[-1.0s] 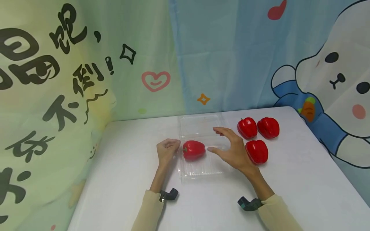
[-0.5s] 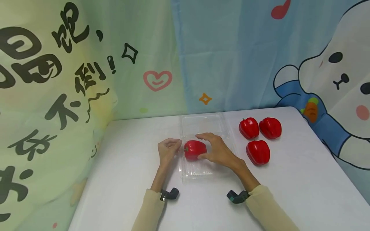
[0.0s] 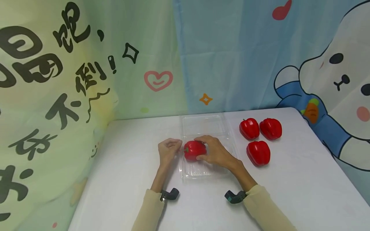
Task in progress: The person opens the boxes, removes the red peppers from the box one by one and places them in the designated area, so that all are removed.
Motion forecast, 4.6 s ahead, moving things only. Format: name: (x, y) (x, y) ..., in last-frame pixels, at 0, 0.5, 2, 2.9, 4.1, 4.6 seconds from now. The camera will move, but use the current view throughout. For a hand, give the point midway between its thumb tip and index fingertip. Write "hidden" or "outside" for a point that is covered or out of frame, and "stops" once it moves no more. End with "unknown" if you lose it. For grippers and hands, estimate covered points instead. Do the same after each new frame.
red bell pepper: (195, 150) (196, 151) (219, 140) (260, 133) (285, 153) hidden
right hand: (200, 148) (201, 149) (223, 139) (266, 131) (292, 149) unknown

